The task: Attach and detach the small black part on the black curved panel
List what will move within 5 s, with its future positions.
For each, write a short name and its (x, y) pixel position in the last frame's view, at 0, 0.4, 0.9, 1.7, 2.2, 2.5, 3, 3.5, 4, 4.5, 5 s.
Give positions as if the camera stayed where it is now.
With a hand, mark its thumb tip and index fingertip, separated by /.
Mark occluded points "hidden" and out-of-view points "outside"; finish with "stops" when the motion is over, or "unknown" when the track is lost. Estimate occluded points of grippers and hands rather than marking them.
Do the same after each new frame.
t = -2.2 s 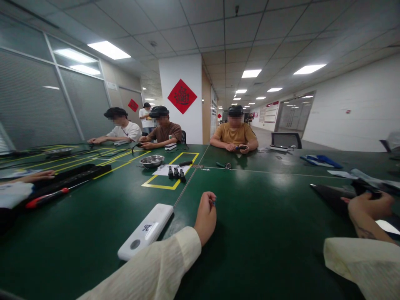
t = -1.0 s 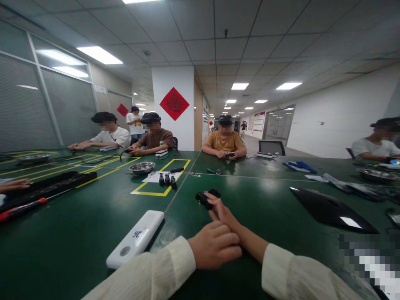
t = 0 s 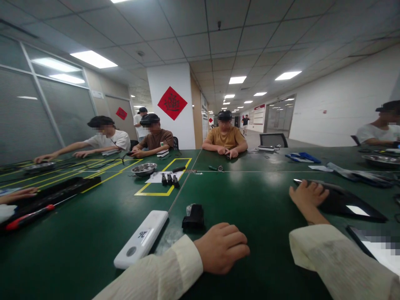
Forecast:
glossy black curved panel: (337, 200) (337, 199) (336, 199) (288, 175) (240, 209) (239, 212) (239, 212) (237, 208) (235, 211) (238, 217) (234, 220)
left hand: (238, 257)/(247, 254) (241, 265)/(249, 262) (240, 266)/(249, 262) (236, 261)/(247, 259) (236, 258)/(246, 258) (237, 254)/(248, 253) (239, 249)/(248, 227) (238, 250)/(243, 221) (240, 256)/(244, 222) (237, 253)/(246, 226) (216, 220)/(214, 198)
right hand: (293, 187)/(305, 184) (300, 190)/(324, 191) (305, 192)/(326, 191) (272, 186)/(285, 177) (220, 213)/(238, 202) (239, 189)/(247, 188) (315, 189)/(326, 185) (318, 190)/(331, 190) (315, 190)/(311, 188) (260, 200)/(251, 198) (256, 205)/(249, 199)

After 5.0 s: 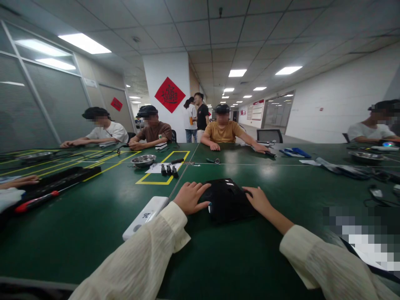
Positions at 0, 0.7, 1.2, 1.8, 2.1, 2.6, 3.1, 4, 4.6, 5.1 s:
small black plastic part: hidden hidden (220, 209) (234, 180) (237, 176) (235, 179) (234, 180) (230, 182) stops
left hand: (211, 204)/(210, 186) (210, 195)/(201, 182) (227, 218)/(224, 194) (214, 199)/(216, 189) (219, 203)/(222, 204) (223, 211)/(226, 211) (223, 215)/(227, 214) stops
right hand: (248, 194)/(241, 188) (247, 189)/(247, 176) (226, 206)/(218, 197) (235, 189)/(237, 186) (235, 182)/(239, 180) (231, 185)/(235, 185) (231, 187)/(233, 185) (238, 184)/(243, 180) (245, 191)/(245, 192) (249, 189)/(250, 188)

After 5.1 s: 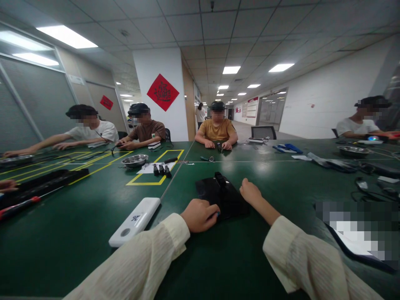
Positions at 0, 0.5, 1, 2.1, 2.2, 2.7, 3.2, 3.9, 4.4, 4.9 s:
small black plastic part: (221, 181) (221, 181) (221, 181) (221, 181) (221, 181) (221, 181) (220, 180) (232, 181) (230, 186) (228, 192)
glossy black curved panel: (221, 198) (221, 198) (221, 198) (221, 198) (221, 198) (221, 198) (217, 200) (223, 188) (220, 191) (215, 194)
left hand: (216, 215)/(218, 214) (216, 215)/(218, 213) (216, 216)/(218, 214) (212, 197)/(216, 196) (212, 197)/(215, 196) (210, 194)/(211, 196) (199, 186)/(201, 194) (193, 184)/(196, 193) (206, 185)/(209, 191) (208, 188)/(207, 196)
right hand: (243, 187)/(244, 185) (243, 186)/(242, 182) (242, 183)/(245, 177) (215, 199)/(205, 195) (215, 198)/(205, 193) (214, 205)/(206, 189) (217, 184)/(221, 170) (239, 175)/(240, 170) (229, 188)/(226, 191) (228, 189)/(225, 183)

